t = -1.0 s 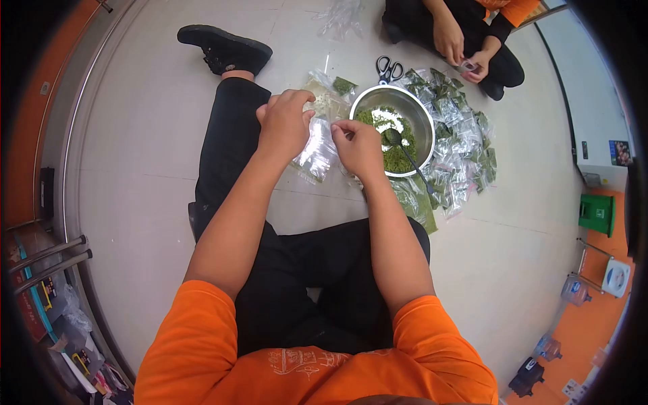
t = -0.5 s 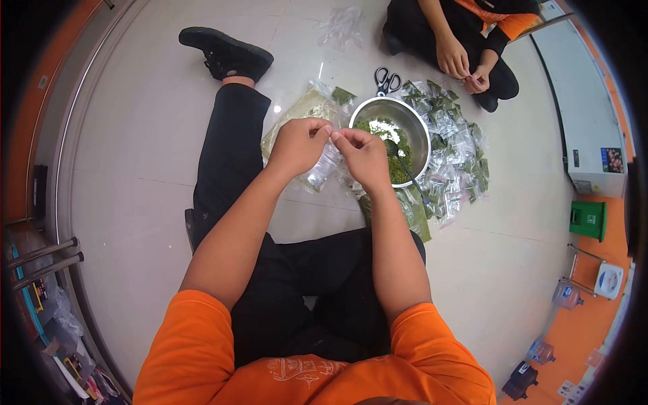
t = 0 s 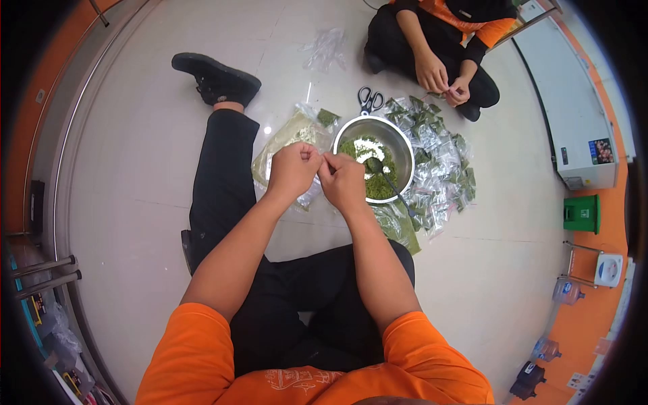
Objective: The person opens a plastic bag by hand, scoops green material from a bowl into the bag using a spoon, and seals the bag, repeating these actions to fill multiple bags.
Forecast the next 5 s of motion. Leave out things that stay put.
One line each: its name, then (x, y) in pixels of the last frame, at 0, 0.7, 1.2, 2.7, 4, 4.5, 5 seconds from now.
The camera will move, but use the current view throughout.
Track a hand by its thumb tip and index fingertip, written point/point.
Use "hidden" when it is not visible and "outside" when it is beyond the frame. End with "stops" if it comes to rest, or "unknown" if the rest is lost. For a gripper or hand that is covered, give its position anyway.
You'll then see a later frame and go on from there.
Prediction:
small clear plastic bag: (322, 162) (322, 158) (321, 156) (321, 164) (328, 160) (330, 163) (382, 156)
long black spoon: (392, 186) (392, 186) (392, 186) (368, 171) (372, 187) (376, 179) (417, 168)
left hand: (317, 155)/(313, 155) (318, 154)/(305, 142) (317, 161)/(305, 146) (322, 175)/(320, 154) (334, 171)/(324, 153) (334, 175)/(325, 157) (375, 164)/(370, 145)
right hand: (323, 162)/(325, 165) (330, 157)/(331, 149) (336, 157)/(339, 145) (374, 182)/(377, 175) (385, 190)/(385, 190) (407, 187)/(398, 189) (449, 192)/(436, 190)

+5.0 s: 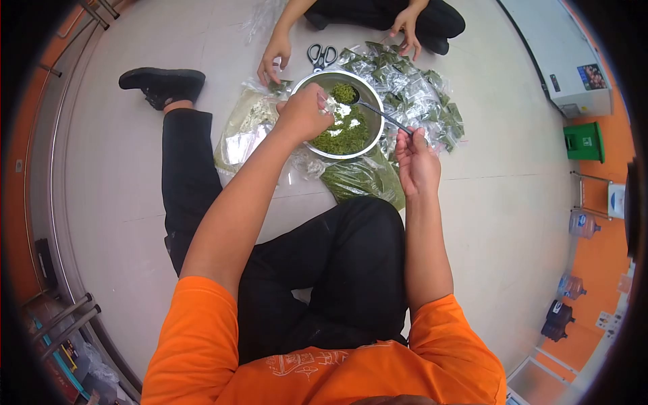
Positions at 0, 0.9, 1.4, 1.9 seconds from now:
small clear plastic bag: (330, 107) (329, 98) (266, 92) (266, 92)
long black spoon: (378, 111) (397, 116) (355, 131) hidden
left hand: (330, 119)/(320, 100) (346, 102)/(328, 94) (260, 123)/(235, 121) (247, 145)/(240, 144)
right hand: (422, 130)/(407, 130) (428, 139)/(422, 133) (390, 157)/(395, 150) (315, 118)/(319, 109)

